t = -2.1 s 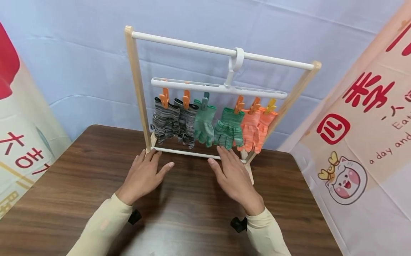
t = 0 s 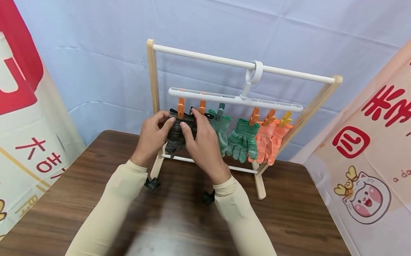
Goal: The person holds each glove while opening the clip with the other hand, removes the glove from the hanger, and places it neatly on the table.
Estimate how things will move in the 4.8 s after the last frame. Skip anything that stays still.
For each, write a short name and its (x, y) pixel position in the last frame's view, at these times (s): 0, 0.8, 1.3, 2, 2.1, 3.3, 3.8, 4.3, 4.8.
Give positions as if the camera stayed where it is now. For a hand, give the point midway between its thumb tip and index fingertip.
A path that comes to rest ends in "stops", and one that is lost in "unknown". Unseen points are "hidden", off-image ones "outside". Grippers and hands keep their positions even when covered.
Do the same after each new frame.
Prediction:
grey striped glove: (177, 133) (174, 136) (173, 137) (158, 149) (151, 153) (133, 171) (133, 171) (135, 171) (140, 174)
left hand: (180, 119) (180, 119) (178, 117) (161, 131) (154, 134) (136, 151) (137, 152) (135, 152) (148, 143)
right hand: (192, 116) (186, 103) (184, 100) (185, 99) (185, 100) (187, 107) (193, 112) (211, 110) (215, 110)

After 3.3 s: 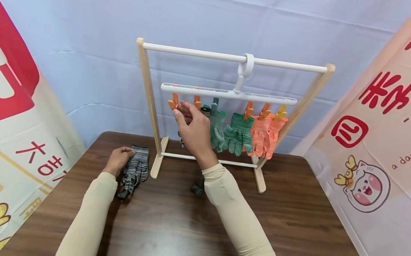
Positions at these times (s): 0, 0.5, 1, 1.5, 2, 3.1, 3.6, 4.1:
grey striped glove: (182, 139) (182, 139) (182, 139) (182, 139) (182, 139) (190, 135) (187, 136) (176, 140)
left hand: (138, 150) (139, 151) (138, 151) (149, 143) (178, 130) (191, 114) (188, 116) (177, 124)
right hand: (182, 106) (187, 110) (205, 107) (209, 107) (205, 108) (197, 98) stops

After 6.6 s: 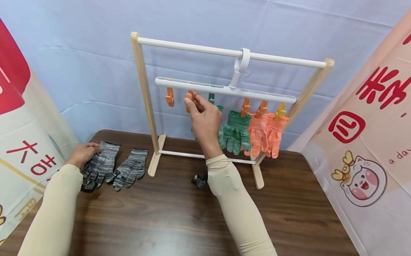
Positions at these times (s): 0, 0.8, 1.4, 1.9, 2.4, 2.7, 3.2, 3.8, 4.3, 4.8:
light green glove: (220, 128) (220, 128) (220, 128) (220, 128) (220, 128) (205, 123) (204, 125) (202, 134) (186, 149) (168, 167)
left hand: (107, 146) (110, 148) (120, 142) (158, 136) (193, 119) (204, 114) (206, 113) (203, 118) (186, 137) (168, 153)
right hand: (194, 96) (193, 95) (193, 95) (197, 97) (205, 102) (224, 101) (217, 99) stops

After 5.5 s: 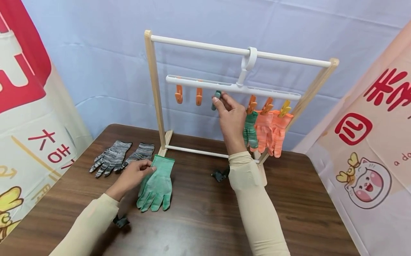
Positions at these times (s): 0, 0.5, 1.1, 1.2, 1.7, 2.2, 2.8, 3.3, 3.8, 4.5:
light green glove: (157, 185) (147, 198) (134, 203) (133, 203) (132, 203) (130, 193) stops
left hand: (159, 170) (151, 180) (137, 186) (137, 186) (138, 180) (163, 161) (205, 142) (226, 132) (228, 127) (235, 121)
right hand: (222, 95) (222, 95) (221, 95) (221, 95) (221, 95) (222, 94) (224, 97) (232, 101) (245, 105) (263, 107)

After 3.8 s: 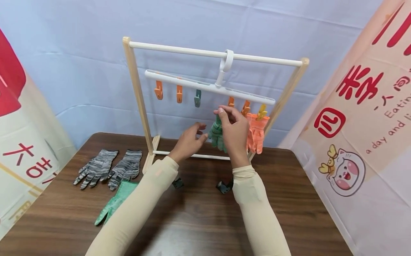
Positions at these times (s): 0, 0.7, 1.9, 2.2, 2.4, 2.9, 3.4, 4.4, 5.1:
green striped glove: (218, 133) (218, 133) (218, 133) (218, 137) (218, 137) (212, 147) (194, 171) (170, 197) (167, 202)
left hand: (212, 130) (219, 123) (219, 122) (220, 124) (220, 125) (215, 137) (196, 159) (171, 180) (164, 188)
right hand: (224, 108) (242, 109) (234, 105) stops

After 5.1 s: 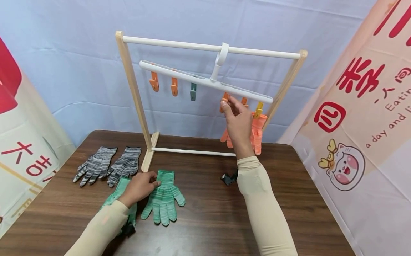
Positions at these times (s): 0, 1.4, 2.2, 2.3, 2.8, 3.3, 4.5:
orange glove: (227, 136) (227, 136) (227, 136) (227, 136) (236, 124) (230, 128) (216, 163)
left hand: (163, 184) (194, 154) (216, 134) (220, 129) (233, 119) (231, 121) (222, 150)
right hand: (228, 99) (239, 105) (256, 111) (255, 110) (248, 108) (246, 106) (243, 105)

